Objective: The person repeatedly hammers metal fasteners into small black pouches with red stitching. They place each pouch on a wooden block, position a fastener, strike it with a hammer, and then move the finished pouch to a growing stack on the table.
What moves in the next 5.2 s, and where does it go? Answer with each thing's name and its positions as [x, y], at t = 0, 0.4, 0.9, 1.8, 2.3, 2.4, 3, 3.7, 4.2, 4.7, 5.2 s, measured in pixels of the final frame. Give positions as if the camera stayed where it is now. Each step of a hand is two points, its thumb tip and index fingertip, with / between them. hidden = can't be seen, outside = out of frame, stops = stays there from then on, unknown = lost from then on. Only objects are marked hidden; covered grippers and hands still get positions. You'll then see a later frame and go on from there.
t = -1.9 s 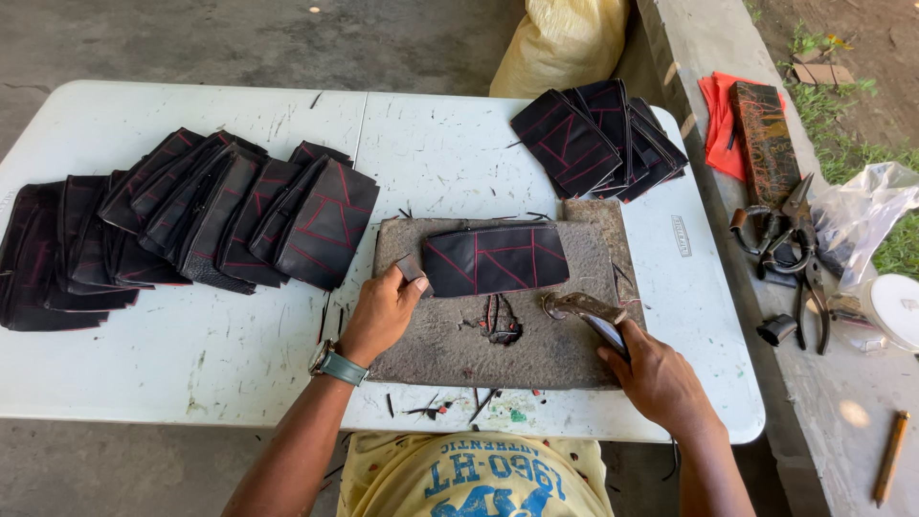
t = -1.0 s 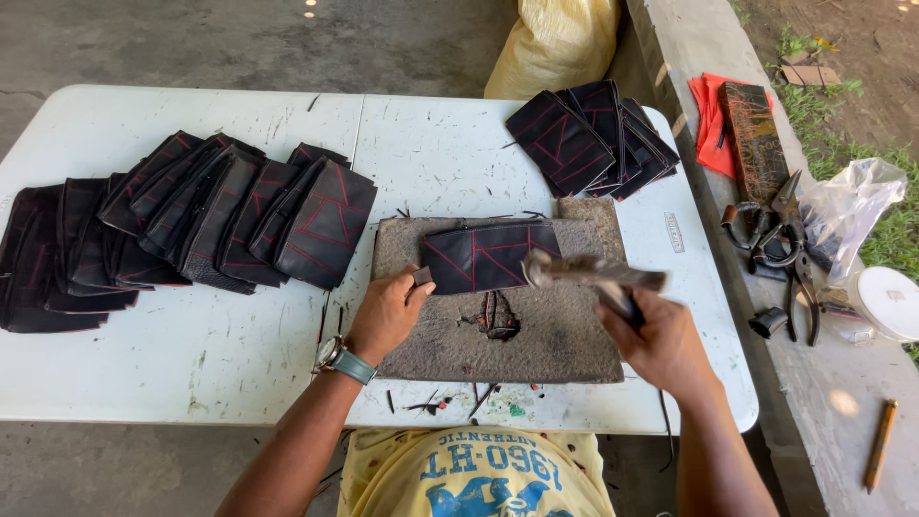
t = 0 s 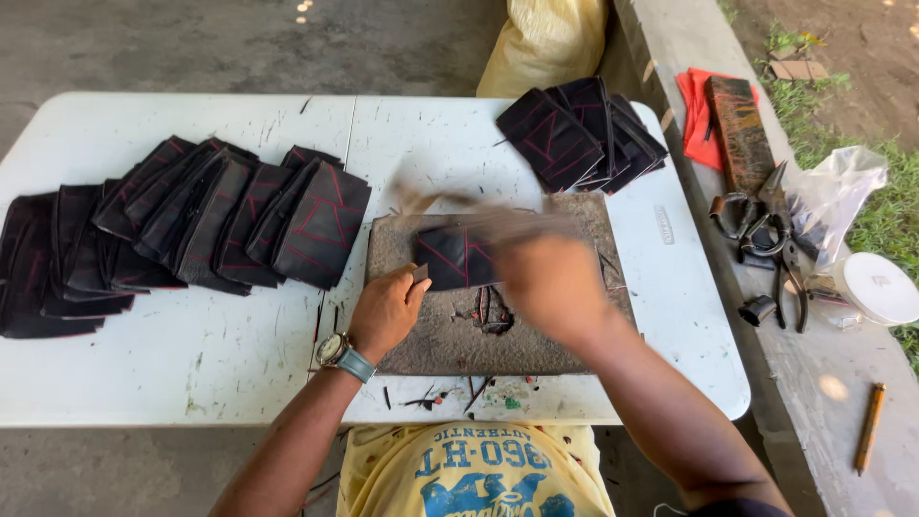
metal hammer: [481, 218] [574, 129] [496, 257] [473, 273] [478, 224] [513, 78] [626, 51] [571, 318] stops
small flat metal chisel: [419, 273] [415, 270] [390, 270] [392, 254] [403, 251] [403, 255] [405, 254] [402, 271] [397, 263] [395, 266] [419, 358]
black pouch with red stitching: [481, 253] [481, 253] [478, 286] [478, 287] [484, 285] [484, 285] [484, 285] [476, 290] [472, 263] [464, 234] [475, 223]
left hand: [429, 281]/[413, 279] [422, 280]/[410, 276] [401, 279]/[398, 277] [405, 260]/[395, 263] [414, 264]/[401, 266] [415, 266]/[401, 269] [416, 264]/[397, 272] [413, 277]/[398, 267] [412, 273]/[393, 268] [414, 283]/[421, 280] [428, 369]/[430, 371]
right hand: [506, 234]/[487, 216] [549, 189]/[584, 174] [522, 284]/[526, 261] [500, 293]/[495, 257] [494, 236]/[489, 208] [506, 166]/[527, 126] [545, 103]/[587, 81] [496, 288]/[502, 249] [475, 236]/[489, 225] [478, 202]/[491, 201] [489, 185]/[523, 148]

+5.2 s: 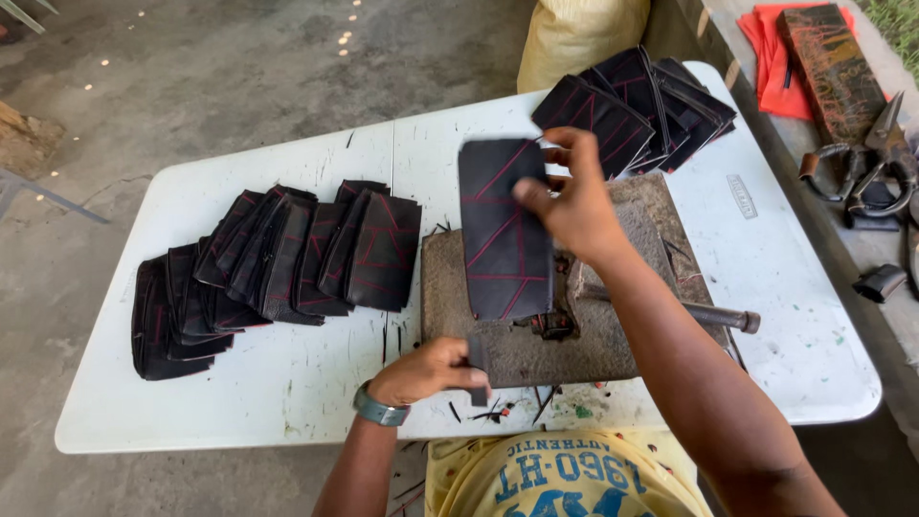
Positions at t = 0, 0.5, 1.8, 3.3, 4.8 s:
metal hammer: [646, 303] [646, 303] [614, 287] [710, 115] [516, 263]
small flat metal chisel: [477, 369] [432, 304] [458, 277] [471, 283] [431, 266]
black pouch with red stitching: [505, 228] [495, 217] [471, 234] [471, 234] [512, 246]
left hand: [486, 380]/[490, 380] [446, 304]/[446, 306] [470, 280]/[465, 279] [480, 295]/[469, 288] [441, 267]/[436, 266]
right hand: [515, 185]/[547, 136] [521, 281]/[511, 244] [612, 314]/[617, 277] [667, 183]/[684, 181] [548, 267]/[527, 242]

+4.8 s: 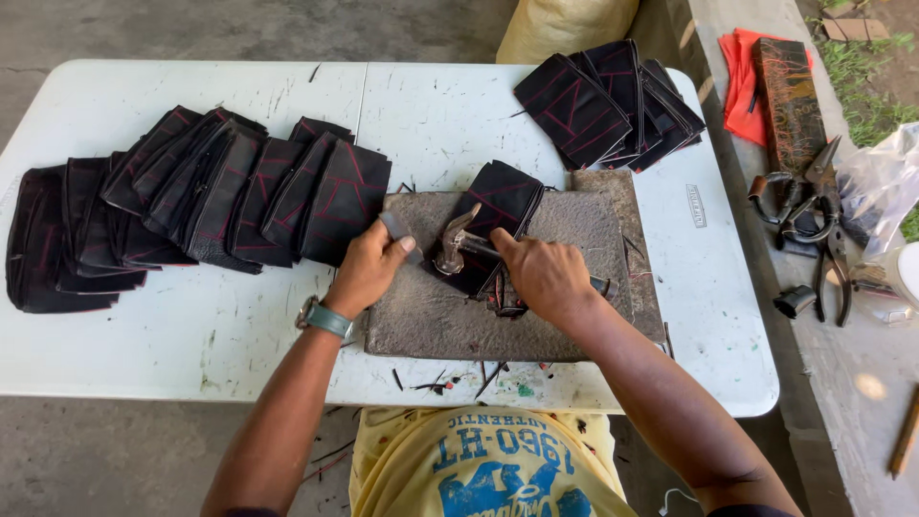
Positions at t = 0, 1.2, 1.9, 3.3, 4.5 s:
metal hammer: [481, 246] [491, 247] [497, 153] [455, 225] [579, 317]
small flat metal chisel: [399, 234] [406, 242] [407, 254] [410, 259] [417, 291]
black pouch with red stitching: [485, 227] [482, 228] [475, 233] [475, 233] [540, 208]
left hand: [410, 237]/[403, 236] [418, 245]/[407, 250] [426, 261]/[419, 259] [428, 266]/[409, 272] [429, 289]/[439, 285]
right hand: [518, 253]/[500, 225] [530, 257]/[510, 230] [531, 176]/[537, 141] [503, 229]/[490, 220] [552, 207]/[596, 165]

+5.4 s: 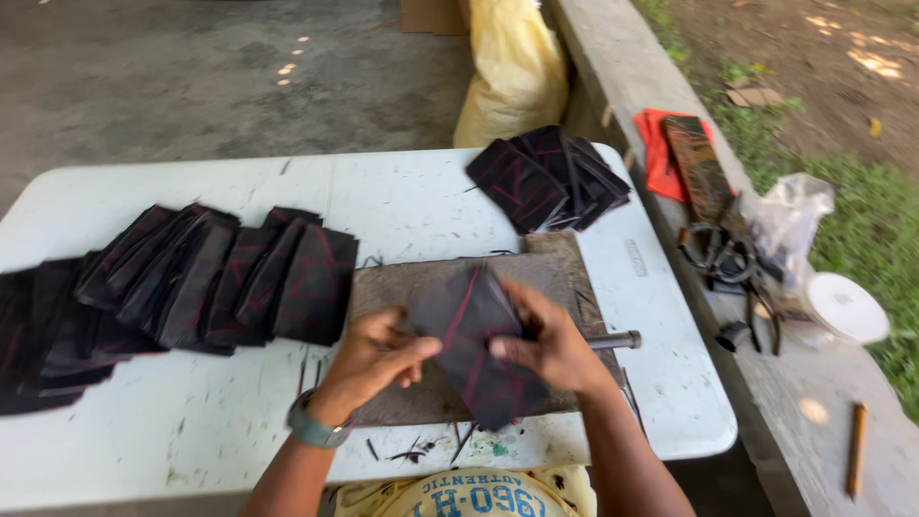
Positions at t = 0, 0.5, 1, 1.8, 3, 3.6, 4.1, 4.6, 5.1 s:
metal hammer: [582, 342] [527, 340] [547, 345] [554, 337] stops
small flat metal chisel: [399, 337] hidden hidden [257, 283] [302, 361] [296, 365] [290, 368] [356, 352] [336, 368]
black pouch with red stitching: [477, 345] [337, 246] [338, 264] [293, 253] stops
black pouch with red stitching: [517, 185] [517, 185] [517, 185] [517, 185] [397, 196] [411, 240] [427, 303] [434, 334] [428, 300]
small stack of black pouches: [566, 178] [566, 178] [566, 178] [566, 178] [441, 153] [432, 185] stops
left hand: [429, 346]/[425, 331] [324, 292]/[337, 297] [325, 283]/[314, 264] [275, 282]/[265, 267] [326, 340]/[312, 329] [336, 266]/[337, 266] [323, 358]/[335, 362] [364, 365]/[373, 355] [348, 371]/[350, 370]
right hand: [493, 350]/[497, 283] [554, 350]/[541, 325] [571, 356]/[557, 329] [478, 217]/[502, 154] [433, 228]/[434, 190] [462, 243]/[460, 217] [537, 348]/[515, 288] [531, 361]/[481, 305] [437, 345]/[420, 282]

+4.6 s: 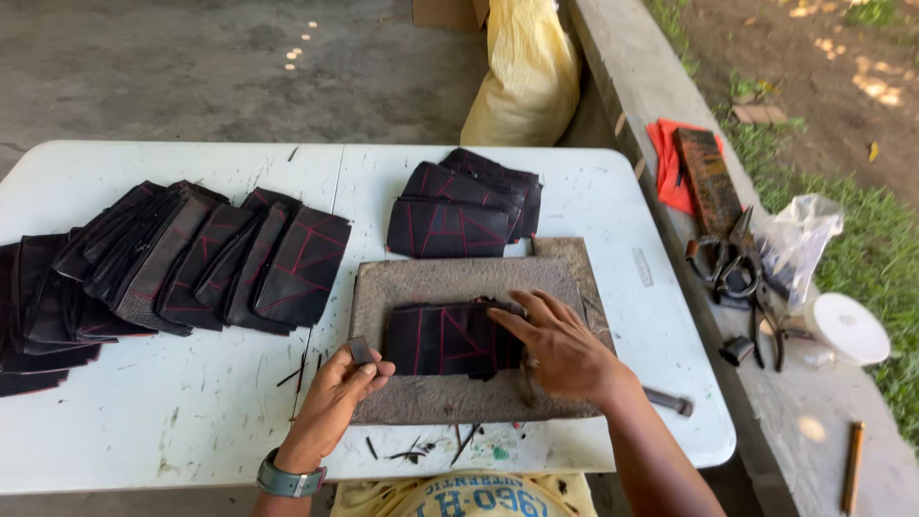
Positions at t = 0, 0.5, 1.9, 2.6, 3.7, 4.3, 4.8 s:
metal hammer: [582, 373] [582, 373] [582, 373] [584, 350] [582, 346] [639, 293] [619, 282]
small flat metal chisel: [360, 353] [341, 368] [351, 364] [374, 298] [376, 298] [394, 296] [396, 300]
black pouch with red stitching: [452, 339] [445, 303] [459, 299] [452, 273] stops
left hand: [369, 366]/[378, 356] [352, 372]/[354, 372] [369, 364]/[370, 364] [386, 300]/[385, 304] [387, 304]/[386, 300] [408, 305]/[404, 303] [410, 309]/[402, 308]
right hand: [540, 368]/[492, 310] [445, 348]/[430, 284] [481, 342]/[443, 273] [556, 364]/[562, 304] [529, 343]/[524, 284] [610, 325]/[622, 301] [572, 300]/[596, 285]

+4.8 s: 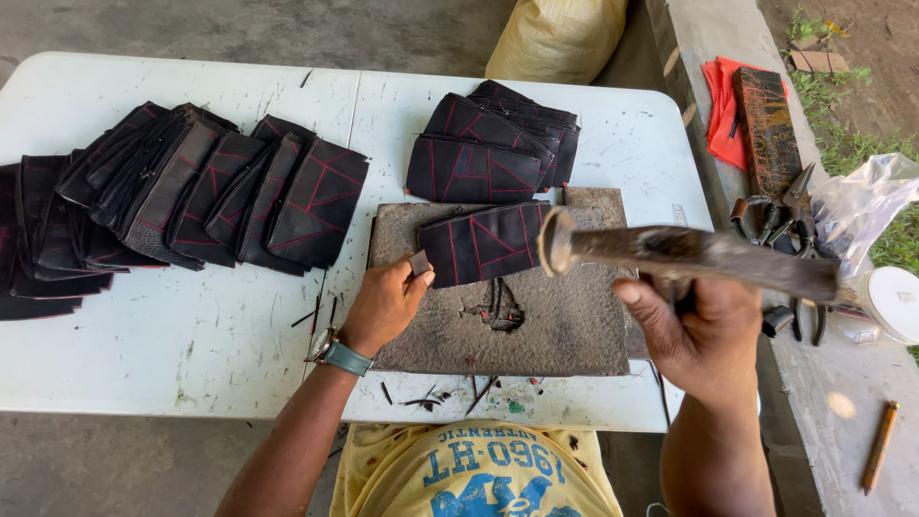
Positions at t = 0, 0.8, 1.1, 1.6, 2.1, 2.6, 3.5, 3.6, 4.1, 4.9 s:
metal hammer: [672, 264] [725, 201] [546, 146] [499, 237] [498, 267] [493, 258] [532, 199] [633, 95] [496, 200] [597, 275]
small flat metal chisel: [418, 263] [421, 260] [415, 255] [415, 278] [420, 256] [407, 244] [417, 252] [421, 251] [422, 260] [391, 265]
black pouch with red stitching: [490, 243] [490, 243] [490, 243] [481, 245] [506, 270] [505, 264] [508, 271] stops
left hand: [431, 273]/[423, 272] [430, 269]/[411, 275] [427, 273]/[408, 278] [422, 287]/[415, 284] [430, 268]/[428, 263] [421, 249]/[417, 247] [432, 260]/[417, 268] [434, 261]/[417, 271] [432, 268]/[413, 282] [408, 268]/[400, 275]
right hand: [618, 282]/[647, 267] [621, 180]/[622, 177] [553, 188]/[567, 174] [532, 267]/[529, 242] [502, 282]/[508, 248] [494, 279]/[500, 240] [544, 233]/[547, 196] [614, 152]/[648, 134] [532, 217]/[525, 193] [574, 281]/[575, 236]

